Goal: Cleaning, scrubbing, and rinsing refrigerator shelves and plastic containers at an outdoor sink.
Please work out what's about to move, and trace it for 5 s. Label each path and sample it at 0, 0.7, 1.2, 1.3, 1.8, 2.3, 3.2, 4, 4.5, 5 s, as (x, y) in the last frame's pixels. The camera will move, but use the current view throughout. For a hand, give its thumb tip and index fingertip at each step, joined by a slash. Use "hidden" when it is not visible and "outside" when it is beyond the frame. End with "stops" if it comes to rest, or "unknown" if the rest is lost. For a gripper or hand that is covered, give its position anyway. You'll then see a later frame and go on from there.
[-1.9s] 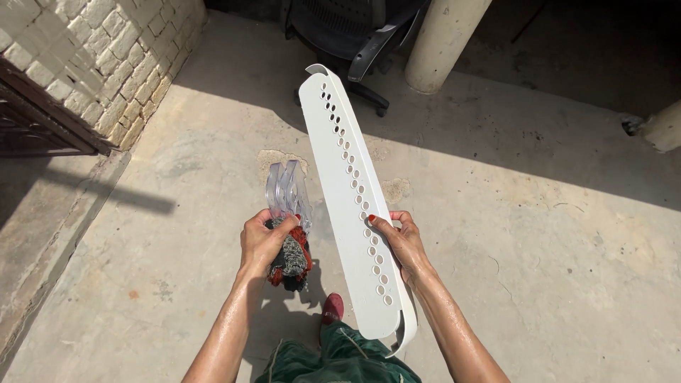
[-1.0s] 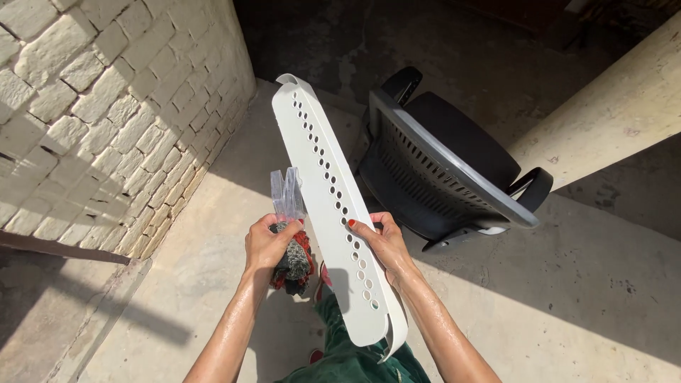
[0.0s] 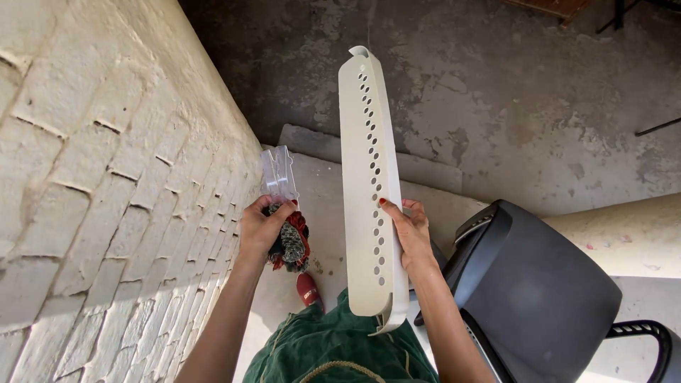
white perforated fridge door shelf: (370, 189) (400, 62) (435, 6) outside outside (574, 25) (627, 63) outside outside outside
clear plastic egg tray: (279, 177) (334, 40) outside outside outside (547, 3) (611, 35) outside outside outside
steel scrubber with red-black rag: (291, 240) (328, 93) (368, 28) (378, 8) (419, 1) (506, 29) (575, 48) outside outside outside
left hand: (292, 207)/(290, 207) (339, 60)/(333, 64) (385, 3)/(378, 10) outside outside (534, 16)/(524, 21) (598, 44)/(589, 46) outside outside outside
right hand: (382, 205)/(395, 205) (411, 62)/(419, 76) (445, 5)/(448, 26) outside/(454, 17) outside/(501, 12) (573, 28)/(572, 48) (631, 64)/(624, 79) outside outside outside

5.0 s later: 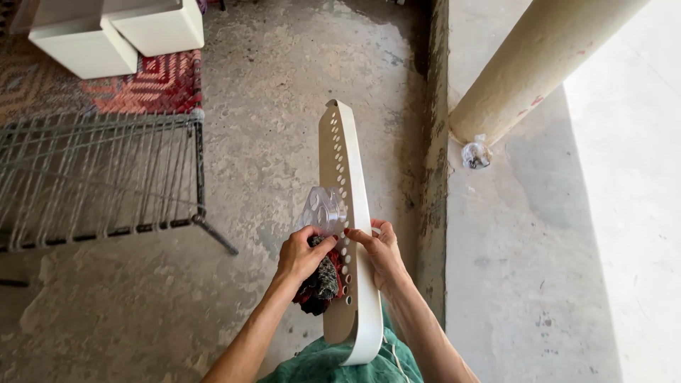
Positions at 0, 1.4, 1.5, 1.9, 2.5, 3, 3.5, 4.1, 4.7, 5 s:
white perforated fridge door shelf: (351, 229) outside outside outside outside outside outside (175, 18) (126, 41) (118, 57)
clear plastic egg tray: (323, 213) outside outside outside outside outside outside (161, 21) (116, 58) (107, 71)
steel scrubber with red-black rag: (320, 280) (341, 11) outside outside outside outside outside (212, 28) (169, 64) (158, 79)
left hand: (333, 240)/(325, 239) outside outside outside outside outside outside/(232, 2) (182, 21)/(188, 38) (143, 60)/(150, 75) (133, 76)/(142, 87)
right hand: (347, 230)/(365, 222) outside outside outside outside outside outside (167, 11)/(168, 19) (151, 51)/(140, 51) (147, 68)/(137, 67)

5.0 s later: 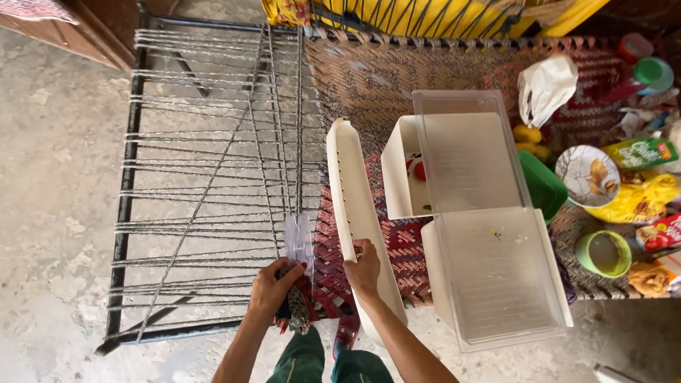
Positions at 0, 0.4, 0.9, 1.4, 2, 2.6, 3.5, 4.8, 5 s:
white perforated fridge door shelf: (360, 229) (342, 209) (342, 199) stops
clear plastic egg tray: (299, 240) (299, 227) (337, 239) (354, 233) (364, 232) (346, 229) stops
steel scrubber with red-black rag: (295, 305) (289, 273) (306, 258) (316, 248) (316, 245) (312, 257) (318, 274) (350, 313) (350, 313)
left hand: (301, 269)/(297, 270) (295, 250)/(294, 252) (312, 241)/(314, 246) (313, 231)/(312, 238) (308, 242)/(298, 234) (303, 251)/(291, 246) (307, 260)/(292, 251) outside outside
right hand: (348, 262)/(353, 247) (335, 261)/(338, 241) (345, 248)/(343, 238) (365, 241)/(368, 229) (347, 276)/(363, 250) (342, 263)/(340, 252) (328, 290)/(333, 261) outside outside

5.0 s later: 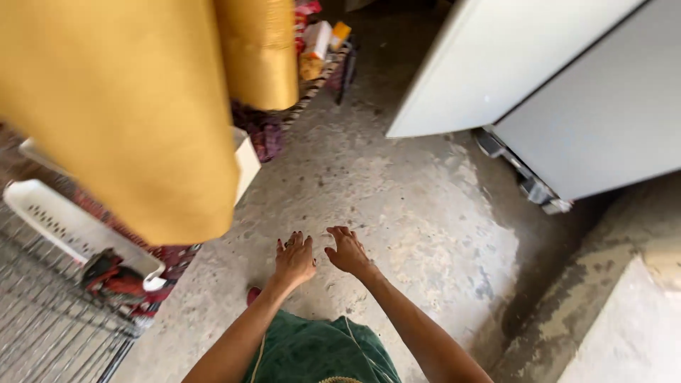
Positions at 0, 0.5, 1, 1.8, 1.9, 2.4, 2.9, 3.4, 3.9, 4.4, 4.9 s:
left hand: (311, 261)/(306, 238) (363, 234)/(364, 211) (368, 144)/(370, 127) (374, 44)/(373, 24) (379, 39)/(375, 31) outside outside outside outside outside outside
right hand: (327, 251)/(328, 229) (378, 221)/(384, 205) (383, 140)/(385, 126) (385, 19)/(383, 8) outside outside outside outside outside outside outside

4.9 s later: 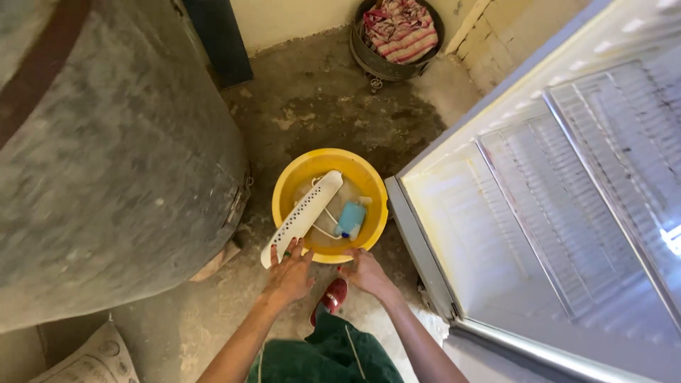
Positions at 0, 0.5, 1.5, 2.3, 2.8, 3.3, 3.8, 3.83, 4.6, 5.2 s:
white perforated fridge door shelf: (302, 218) (302, 218) (305, 226) (325, 204) (335, 204) (354, 215) (371, 256) (371, 258) outside outside
left hand: (312, 281)/(309, 250) (302, 260)/(298, 237) (294, 228)/(296, 212) (342, 219)/(345, 205) (328, 206)/(303, 198) (343, 220)/(321, 204) (336, 222)/(332, 213) (335, 223)/(331, 214) (352, 318)/(356, 301) outside
right hand: (343, 270)/(345, 252) (342, 263)/(346, 250) (304, 240)/(312, 238) (321, 233)/(327, 220) (358, 234)/(360, 219) (403, 251)/(398, 228) (409, 275)/(408, 251) (406, 279)/(406, 255) outside outside

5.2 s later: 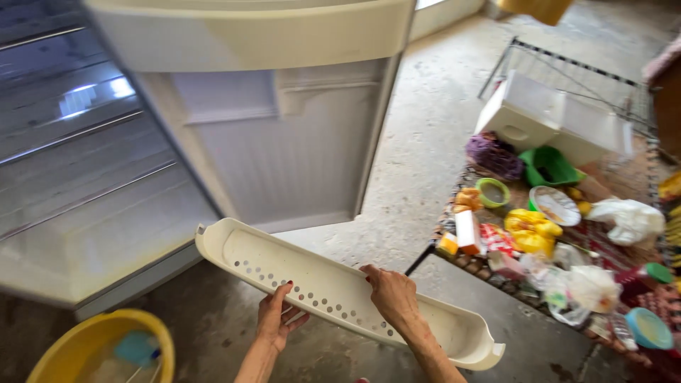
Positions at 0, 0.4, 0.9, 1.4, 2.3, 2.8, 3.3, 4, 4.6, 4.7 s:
white perforated fridge door shelf: (343, 295) (425, 283) (447, 229) (438, 180) (466, 115) (459, 97) (416, 47) (439, 9) outside outside
left hand: (288, 286)/(291, 288) (381, 258)/(377, 262) (429, 210)/(411, 207) (426, 161)/(413, 157) (446, 110)/(436, 111) (442, 92)/(428, 96) (396, 37)/(392, 46) (422, 0)/(407, 14) outside outside
right hand: (373, 277)/(363, 269) (462, 281)/(450, 274) (485, 250)/(481, 241) (468, 194)/(468, 187) (492, 109)/(489, 105) (482, 90)/(481, 87) (434, 41)/(431, 38) (454, 2)/(448, 2) outside outside

